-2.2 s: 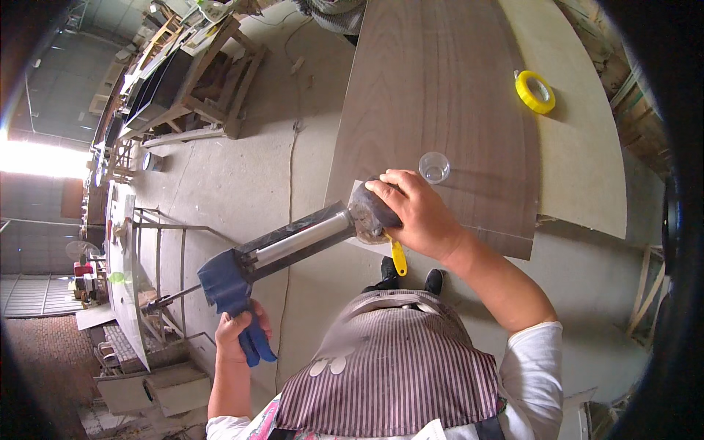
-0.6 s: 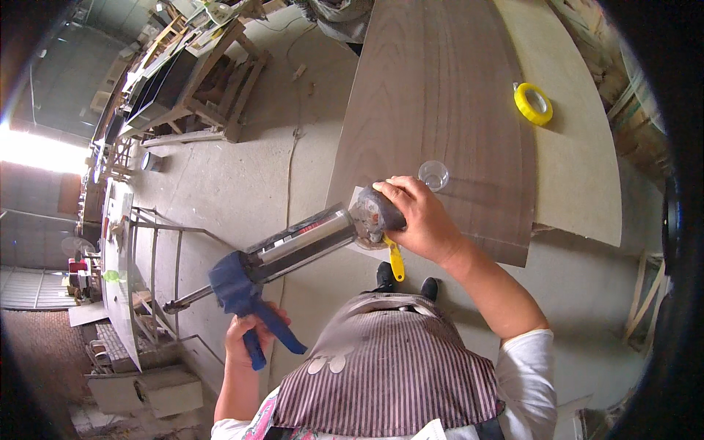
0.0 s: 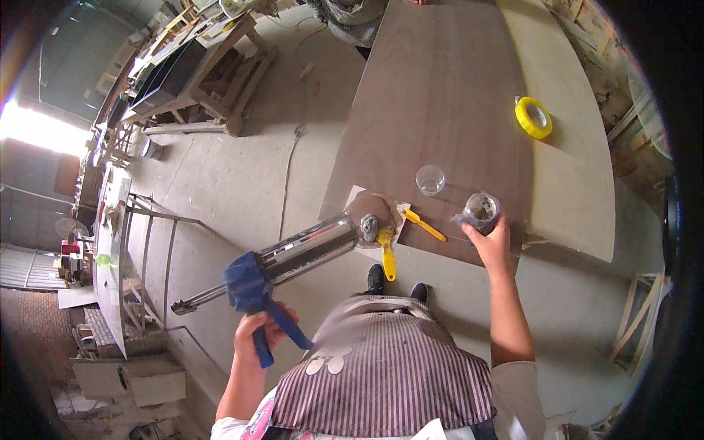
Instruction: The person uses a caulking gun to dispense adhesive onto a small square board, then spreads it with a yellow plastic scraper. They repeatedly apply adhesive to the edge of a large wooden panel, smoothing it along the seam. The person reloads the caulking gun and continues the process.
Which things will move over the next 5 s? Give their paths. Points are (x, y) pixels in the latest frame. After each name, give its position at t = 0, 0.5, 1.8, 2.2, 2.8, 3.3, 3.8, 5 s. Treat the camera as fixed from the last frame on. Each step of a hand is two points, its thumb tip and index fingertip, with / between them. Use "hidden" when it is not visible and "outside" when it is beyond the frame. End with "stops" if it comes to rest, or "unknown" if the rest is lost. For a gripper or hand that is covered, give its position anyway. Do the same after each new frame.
blue-handled metal caulking gun: (280, 262) (289, 272) (368, 356) (420, 309) (437, 283) (449, 263) stops
small square white mixing board: (372, 218) (372, 218) (372, 218) (372, 218) (372, 218) (372, 218) (372, 218) (309, 411)
wide yellow plastic scraper: (387, 251) (387, 251) (387, 251) (387, 251) (387, 251) (387, 251) (387, 251) (394, 329)
left hand: (261, 315)/(279, 305) (278, 325)/(289, 313) (365, 385)/(370, 389) (411, 344)/(420, 347) (396, 382)/(398, 383) (403, 375)/(405, 374) (345, 266)/(355, 254) (346, 362)/(344, 342)
right hand: (467, 225)/(485, 203) (480, 238)/(507, 212) (387, 340)/(386, 340) (432, 301)/(433, 297) (453, 254)/(455, 251) (454, 261)/(455, 259) (430, 309)/(426, 308) (413, 319)/(414, 321)

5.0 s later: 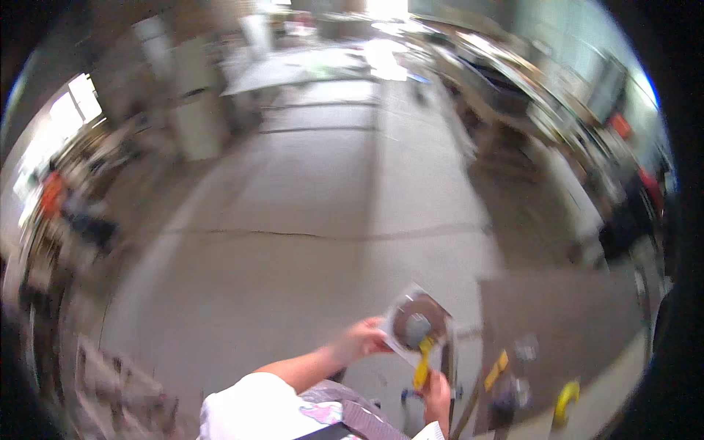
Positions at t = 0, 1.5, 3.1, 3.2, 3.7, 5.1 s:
small square white mixing board: (418, 323) (406, 332) (396, 345) (398, 346) (402, 354) (405, 338)
wide yellow plastic scraper: (424, 362) (434, 361) (408, 358) (412, 358) (406, 368) (403, 382)
left hand: (384, 334)/(397, 326) (360, 355)/(381, 334) (371, 347)/(387, 335) (370, 347)/(386, 335) (365, 351)/(384, 340) (367, 344)/(386, 331)
right hand: (433, 373)/(425, 375) (439, 371)/(431, 369) (405, 367)/(411, 354) (409, 366)/(415, 353) (414, 381)/(419, 371) (406, 387)/(401, 395)

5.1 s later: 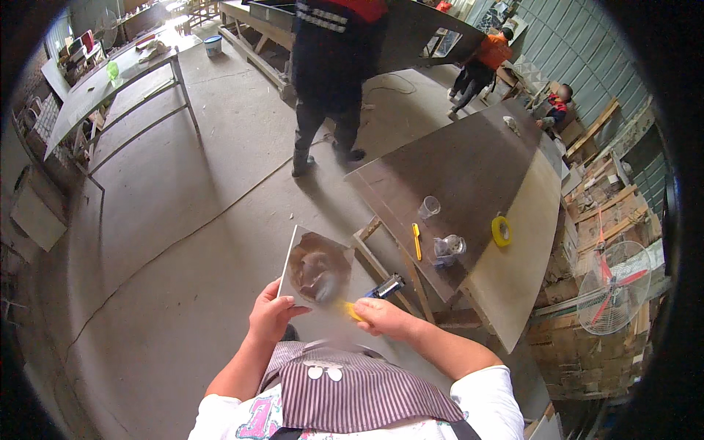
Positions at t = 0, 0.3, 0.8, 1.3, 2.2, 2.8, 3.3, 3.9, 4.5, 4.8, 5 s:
small square white mixing board: (318, 271) (309, 263) (301, 265) (302, 266) (294, 268) (298, 272) (299, 274) (297, 259) (321, 284) (318, 285) (314, 279)
wide yellow plastic scraper: (347, 308) (322, 302) (323, 264) (329, 251) (311, 259) (313, 288) (312, 293) (346, 284) (335, 259) (329, 264) (325, 267)
left hand: (290, 298)/(297, 276) (288, 295)/(294, 271) (273, 295)/(283, 273) (277, 290)/(287, 274) (267, 292)/(278, 274) (268, 298)/(281, 280) (270, 301)/(282, 283) (274, 299)/(279, 275) (294, 301)/(307, 283) (296, 291)/(304, 278) (291, 288)/(298, 275)
right hand: (353, 310)/(355, 319) (325, 305)/(322, 312) (332, 271)/(329, 288) (332, 267)/(330, 252) (319, 275)/(313, 263) (326, 287)/(324, 282) (327, 290)/(323, 282) (360, 284)/(346, 279) (336, 255)/(338, 261) (320, 277)/(323, 273) (323, 286)/(325, 282)

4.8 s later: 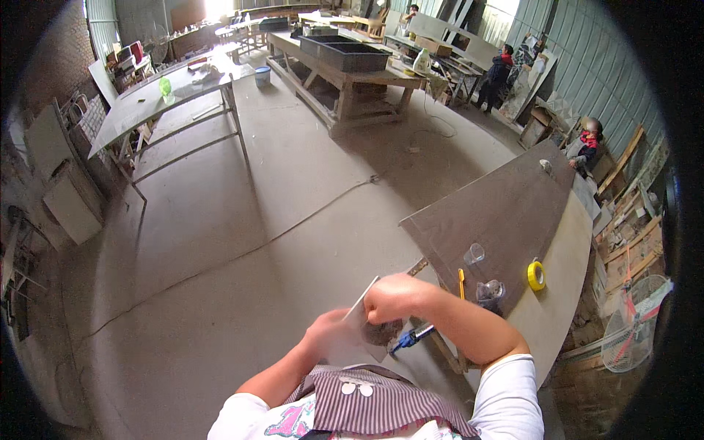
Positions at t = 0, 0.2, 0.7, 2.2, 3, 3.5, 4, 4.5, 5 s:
small square white mixing board: (372, 322) (367, 317) (357, 310) (355, 309) (352, 296) (370, 325) (375, 337) (360, 311) (359, 314)
wide yellow plastic scraper: (388, 304) (384, 306) (375, 313) (375, 319) (397, 324) (400, 310) (387, 308) (372, 305) (375, 295)
left hand: (352, 327)/(358, 315) (346, 323)/(351, 312) (327, 324)/(340, 312) (321, 321)/(335, 309) (324, 324)/(333, 304) (342, 330)/(352, 318) (354, 325)/(365, 318) (325, 316)/(341, 307) (324, 323)/(339, 311)
right hand: (378, 315)/(380, 312) (381, 324)/(382, 320) (378, 322)/(379, 315) (382, 324)/(379, 314) (409, 323)/(397, 319) (407, 301)/(399, 309) (379, 320)/(380, 319) (383, 321)/(380, 314) (381, 315)/(381, 309)

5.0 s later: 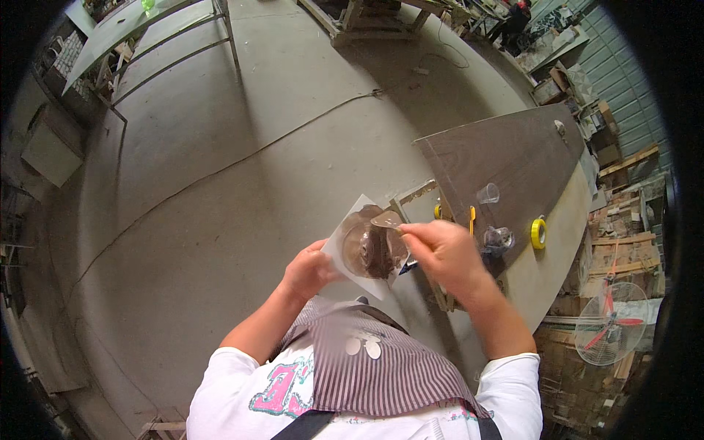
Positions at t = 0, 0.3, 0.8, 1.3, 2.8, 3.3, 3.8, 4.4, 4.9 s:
small square white mixing board: (368, 244) (365, 240) (361, 240) (375, 244) (375, 248) (372, 257) (371, 240) (380, 268) (367, 264)
wide yellow plastic scraper: (396, 228) (382, 245) (406, 247) (415, 256) (390, 256) (390, 268) (407, 279) (402, 242) (391, 251)
left hand: (328, 253)/(344, 238) (324, 255)/(341, 239) (324, 256)/(338, 238) (339, 264)/(353, 245) (335, 259)/(353, 248) (333, 269)/(351, 256) (333, 262)/(349, 246) (353, 269)/(367, 258) (335, 261)/(351, 255)
right hand: (403, 254)/(401, 244) (396, 252)/(397, 243) (418, 248)/(408, 248) (429, 252)/(414, 251) (400, 268)/(398, 258) (395, 279)/(394, 271) (421, 278)/(408, 276) (397, 245)/(402, 251) (397, 275)/(393, 271)

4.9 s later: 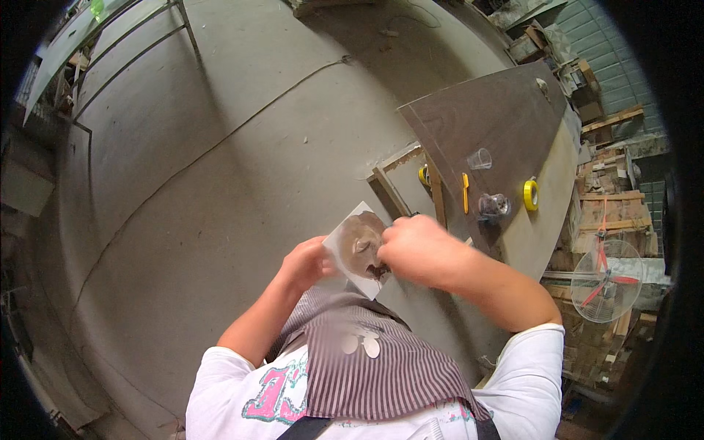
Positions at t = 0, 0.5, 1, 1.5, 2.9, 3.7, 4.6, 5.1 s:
small square white mixing board: (362, 249) (353, 232) (357, 232) (360, 219) (316, 194) (317, 185) (325, 195) (343, 230)
wide yellow plastic scraper: (389, 237) (378, 251) (382, 251) (410, 247) (391, 247) (376, 227) (383, 230) (388, 217)
left hand: (328, 251)/(343, 241) (310, 252)/(328, 234) (314, 250)/(331, 232) (315, 241)/(332, 223) (273, 225)/(287, 207) (263, 219)/(275, 206) (284, 249)/(293, 215) (295, 258)/(313, 230)
right hand: (398, 262)/(393, 257) (386, 254)/(384, 243) (392, 252)/(391, 243) (426, 247)/(412, 241) (404, 264)/(400, 244) (387, 230)/(379, 242) (393, 238)/(384, 246) (401, 220)/(393, 222)

